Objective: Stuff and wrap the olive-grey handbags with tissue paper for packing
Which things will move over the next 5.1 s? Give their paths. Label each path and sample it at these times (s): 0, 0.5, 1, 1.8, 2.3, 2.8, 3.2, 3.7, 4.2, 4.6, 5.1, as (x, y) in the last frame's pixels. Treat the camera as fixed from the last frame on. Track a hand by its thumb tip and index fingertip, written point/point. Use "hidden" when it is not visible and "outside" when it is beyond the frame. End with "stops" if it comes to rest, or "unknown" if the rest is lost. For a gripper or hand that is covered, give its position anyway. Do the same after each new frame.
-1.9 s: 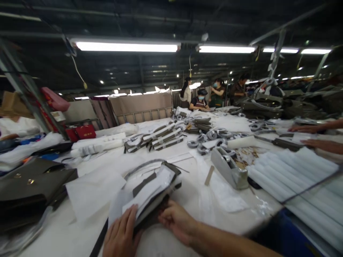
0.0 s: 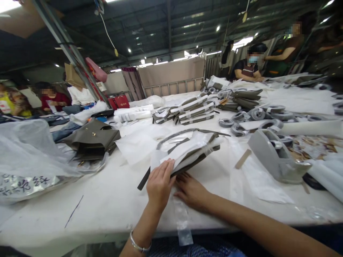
olive-grey handbag wrapped in white tissue and foam: (185, 152) (191, 173) (193, 178) (188, 178) (192, 175) (191, 176) (191, 176) (189, 173) (193, 168) stops
narrow translucent tissue strip: (182, 220) (182, 223) (182, 223) (180, 205) (179, 195) (175, 189) (176, 193) (176, 192) hidden hidden hidden
left hand: (172, 172)/(173, 160) (181, 192)/(187, 182) (184, 200)/(191, 189) (185, 199)/(189, 187) (183, 202)/(180, 191) (174, 201)/(182, 188) (174, 201)/(182, 187) (176, 195)/(180, 181) (178, 189)/(179, 172) (176, 189)/(177, 172) (176, 186)/(177, 171)
right hand: (174, 190)/(169, 174) (177, 158)/(174, 156) (167, 153)/(169, 153) (171, 170)/(168, 171) (187, 189)/(177, 189) unknown

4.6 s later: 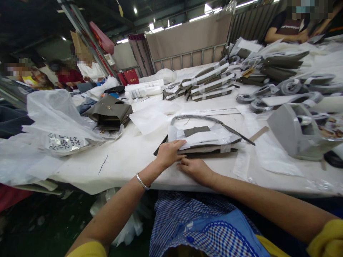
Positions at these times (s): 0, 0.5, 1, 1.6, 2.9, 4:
right hand: (181, 167)/(180, 168) (185, 167)/(181, 162) (185, 161)/(183, 161) (185, 158)/(182, 158) (190, 167)/(186, 162) (189, 158)/(181, 160)

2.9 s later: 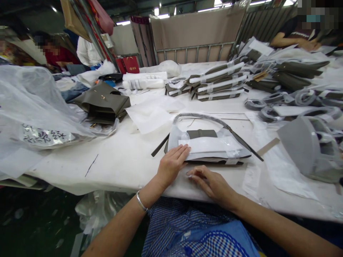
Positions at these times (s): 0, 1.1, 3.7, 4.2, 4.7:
narrow translucent tissue strip: (190, 173) (188, 170) (187, 158) stops
right hand: (195, 179)/(190, 173) (198, 172)/(188, 173) outside outside (314, 197)/(297, 189)

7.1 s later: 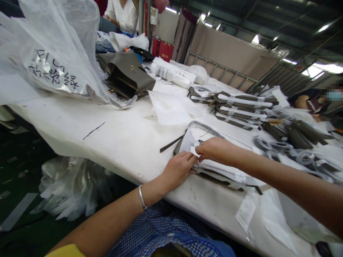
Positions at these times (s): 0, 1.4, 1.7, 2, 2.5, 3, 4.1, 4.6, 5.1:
olive-grey handbag wrapped in white tissue and foam: (215, 163) (219, 163) (219, 163) (220, 163) (220, 163) (217, 161) (218, 163) (213, 154) (215, 158)
narrow translucent tissue strip: (196, 160) (203, 162) (202, 162) (202, 163) (202, 159) (204, 163) hidden hidden hidden
left hand: (196, 171)/(197, 162) (195, 172)/(198, 162) (195, 172)/(198, 162) (194, 172)/(198, 162) (194, 172)/(198, 162) (195, 170)/(200, 158) (194, 171)/(204, 163) unknown
right hand: (200, 158)/(202, 156) (198, 150)/(194, 155) (197, 151)/(194, 155) (199, 149)/(197, 154) (198, 153)/(187, 138) (195, 152)/(187, 138) (198, 171)/(192, 148) (197, 166)/(189, 146) (196, 158)/(190, 144)

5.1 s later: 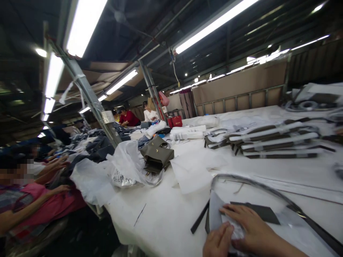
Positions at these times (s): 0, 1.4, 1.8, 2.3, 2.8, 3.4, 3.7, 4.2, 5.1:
olive-grey handbag wrapped in white tissue and foam: (257, 230) (261, 217) (266, 220) (260, 222) (260, 218) (265, 221) (266, 220) stops
coiled strap wrapped in tissue: hidden outside outside outside (313, 195) stops
left hand: (236, 249)/(231, 227) (220, 195)/(216, 188) (217, 184)/(222, 186) (225, 217)/(211, 185) (217, 201)/(212, 193) (223, 195)/(217, 191) (227, 200)/(217, 180) (230, 192)/(227, 174) (236, 241)/(246, 230)
right hand: (234, 232)/(220, 209) outside outside outside (296, 199)/(300, 203) outside/(279, 240) outside/(249, 254) outside (253, 249)/(237, 219)

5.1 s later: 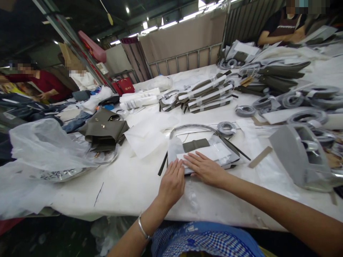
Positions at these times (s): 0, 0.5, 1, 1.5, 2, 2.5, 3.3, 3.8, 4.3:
narrow translucent tissue strip: (190, 191) (190, 191) (190, 191) (190, 191) (190, 191) (187, 196) (190, 189) (184, 170) (184, 164)
right hand: (191, 175)/(183, 162) (178, 144)/(176, 140) (183, 156)/(179, 156) (185, 163)/(181, 164) (188, 169)/(181, 169) (195, 194)/(184, 193) (195, 187)/(189, 188) (184, 166)/(184, 167) (184, 160)/(185, 161)

